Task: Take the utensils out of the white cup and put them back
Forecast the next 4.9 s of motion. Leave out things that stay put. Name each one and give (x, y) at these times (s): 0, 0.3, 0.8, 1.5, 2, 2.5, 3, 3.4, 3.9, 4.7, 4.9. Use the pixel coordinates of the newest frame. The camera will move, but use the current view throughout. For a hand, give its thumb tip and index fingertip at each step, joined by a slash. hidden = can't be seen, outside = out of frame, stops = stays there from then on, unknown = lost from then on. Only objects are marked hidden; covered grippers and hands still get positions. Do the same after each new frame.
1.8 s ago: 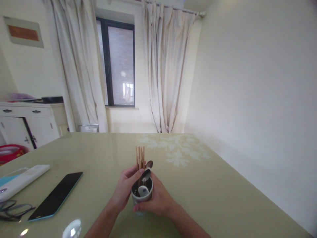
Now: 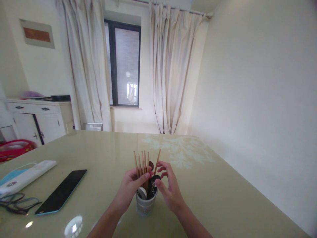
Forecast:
white utensil cup: (146, 202) (146, 202) (146, 202) (146, 202) (146, 202) (146, 202) (152, 199) stops
metal spoon with small round bowl: (151, 169) (151, 169) (151, 169) (151, 169) (151, 169) (156, 170) (160, 178) (174, 163) (152, 171) (131, 169) (131, 171)
metal spoon with oval bowl: (155, 183) (155, 183) (155, 183) (156, 180) (157, 178) (160, 188) stops
left hand: (149, 172)/(151, 168) (152, 172)/(152, 169) (150, 172)/(152, 175) (127, 161)/(127, 163) (138, 173)/(136, 168) (140, 178)/(145, 173) (148, 172)/(155, 175) (147, 171)/(156, 175) (147, 171)/(148, 173) (125, 172)/(126, 174) (126, 173)/(127, 174)
right hand: (158, 179)/(157, 163) (153, 181)/(155, 166) (150, 181)/(157, 160) (155, 172)/(151, 171) (155, 172)/(151, 171) (156, 171)/(153, 175) (160, 168)/(157, 177) (186, 157)/(184, 159) (162, 165)/(159, 167) (159, 179)/(160, 183) (162, 174)/(163, 179)

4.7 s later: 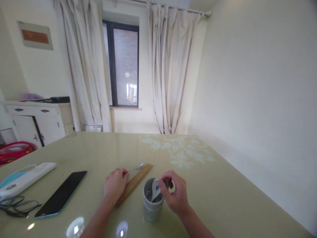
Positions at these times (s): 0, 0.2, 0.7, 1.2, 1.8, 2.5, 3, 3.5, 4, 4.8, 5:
white ceramic soup spoon: (156, 190) (156, 190) (156, 190) (156, 190) (156, 190) (156, 191) (168, 167) (143, 165) (125, 167) stops
metal spoon with oval bowl: (163, 186) (162, 187) (164, 173) (148, 169) (131, 170) (132, 175) stops
left hand: (126, 174)/(126, 175) (126, 175)/(128, 176) (128, 176)/(131, 176) (141, 167)/(142, 169) (126, 170)/(127, 171) (146, 170)/(153, 172) (146, 173)/(158, 180) (136, 163)/(137, 165) (119, 167)/(121, 170) (118, 166)/(121, 169) (125, 163)/(128, 163)
right hand: (160, 180)/(161, 184) (163, 175)/(164, 181) (179, 159)/(177, 162) (163, 166)/(162, 167) (156, 171)/(157, 175) (155, 180)/(155, 181) (176, 159)/(175, 163) (164, 166)/(161, 166) (162, 168)/(159, 174) (166, 166)/(157, 172) (168, 193)/(155, 176)

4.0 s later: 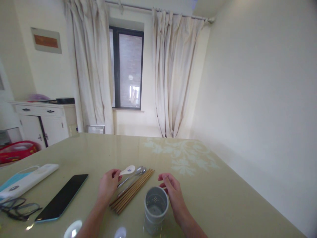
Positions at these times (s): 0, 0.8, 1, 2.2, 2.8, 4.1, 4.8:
white utensil cup: (156, 212) (156, 212) (156, 212) (161, 195) (159, 200) stops
wooden chopstick: hidden hidden hidden hidden (164, 182) (162, 176) (162, 176)
wooden chopstick: hidden hidden hidden hidden hidden (157, 178) (183, 172)
left hand: (120, 171)/(121, 174) (119, 170)/(122, 173) (127, 167)/(129, 167) (140, 189)/(139, 192) (152, 193)/(155, 190) (147, 185)/(149, 188) (137, 186)/(138, 189)
right hand: (164, 174)/(160, 180) (168, 172)/(158, 178) (169, 202)/(156, 182) (160, 213)/(157, 184) (166, 184)/(160, 181) (160, 176)/(158, 181) (195, 163)/(190, 159)

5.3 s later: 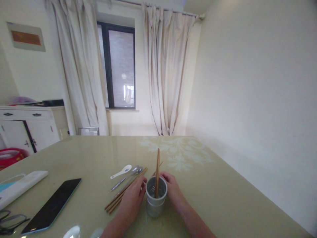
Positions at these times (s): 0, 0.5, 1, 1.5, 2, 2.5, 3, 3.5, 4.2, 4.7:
wooden chopstick: (150, 178) (183, 164) (164, 174) (165, 173) (165, 173) hidden hidden hidden hidden hidden
wooden chopstick: hidden hidden hidden (143, 184) (146, 183) (164, 169) (158, 173) hidden hidden hidden
wooden chopstick: hidden hidden hidden hidden hidden hidden (146, 176) (187, 161) (162, 172) (162, 172)
wooden chopstick: hidden hidden hidden hidden hidden hidden hidden hidden (140, 186) (149, 180)
left hand: (145, 184)/(148, 186) (135, 180)/(136, 183) (132, 186)/(132, 189) (139, 189)/(141, 190) (140, 189)/(142, 190) (140, 188)/(142, 190) (142, 179)/(145, 180) (134, 180)/(137, 182) (138, 187)/(140, 189) (148, 185)/(152, 186)
right hand: (158, 173)/(156, 178) (193, 157)/(190, 157) (172, 163)/(167, 160) (167, 169)/(161, 170) (164, 171)/(160, 171) (164, 170)/(164, 169) (162, 169)/(159, 172) (192, 157)/(191, 158) (161, 170)/(159, 178) (159, 171)/(158, 174)

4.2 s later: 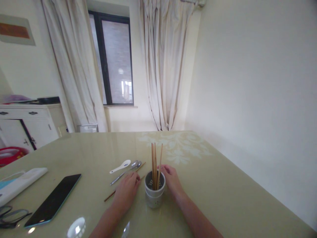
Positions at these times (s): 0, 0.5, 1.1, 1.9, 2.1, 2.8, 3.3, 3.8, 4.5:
metal spoon with small round bowl: (124, 173) (124, 173) (124, 173) (124, 173) (124, 173) (124, 173) (130, 165) (136, 166) (142, 168)
wooden chopstick: (140, 180) (148, 174) (186, 160) hidden hidden hidden hidden hidden hidden
wooden chopstick: (126, 180) (126, 180) (134, 173) (137, 162) (156, 173) (166, 168) (168, 166) (163, 162) (164, 164)
left hand: (138, 180)/(140, 182) (147, 178)/(151, 179) (130, 175)/(132, 176) (134, 168)/(136, 166) (144, 186)/(151, 180) (127, 176)/(129, 179) (131, 169)/(132, 172) (144, 172)/(143, 169) (149, 173)/(151, 172)
right hand: (159, 164)/(158, 171) (157, 165)/(157, 168) (201, 150)/(200, 150) (170, 160)/(167, 161) (159, 171)/(155, 170) (173, 156)/(168, 155) (170, 159)/(165, 155) (158, 165)/(159, 171) (160, 164)/(163, 173)

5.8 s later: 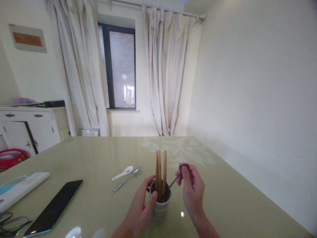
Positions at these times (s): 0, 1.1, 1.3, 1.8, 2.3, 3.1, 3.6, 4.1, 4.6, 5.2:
white utensil cup: (160, 200) (160, 203) (160, 203) (160, 203) (160, 203) (160, 203) (160, 203) (160, 203) (161, 204) (159, 188)
white ceramic soup spoon: (124, 173) (124, 173) (124, 173) (124, 173) (124, 173) (124, 173) (140, 165) (182, 175) (161, 190) (161, 190)
metal spoon with small round bowl: (174, 182) (155, 179) stops
metal spoon with oval bowl: (126, 180) (132, 176) (135, 170) (182, 173) (171, 182) (167, 181) stops
left hand: (155, 192)/(155, 178) (127, 181)/(129, 184) (134, 173)/(135, 175) (149, 186)/(151, 178) (151, 186)/(156, 180) (119, 176)/(123, 176) (131, 175)/(133, 171) (154, 195)/(150, 184) (160, 200)/(149, 176) (158, 201)/(157, 179)
right hand: (183, 166)/(179, 166) (173, 166)/(173, 173) (183, 167)/(180, 169) (194, 167)/(189, 168) (170, 168)/(167, 167) (178, 170)/(173, 170) (170, 171)/(175, 170) (191, 169)/(188, 169) (164, 181)/(162, 174) (152, 191)/(161, 166)

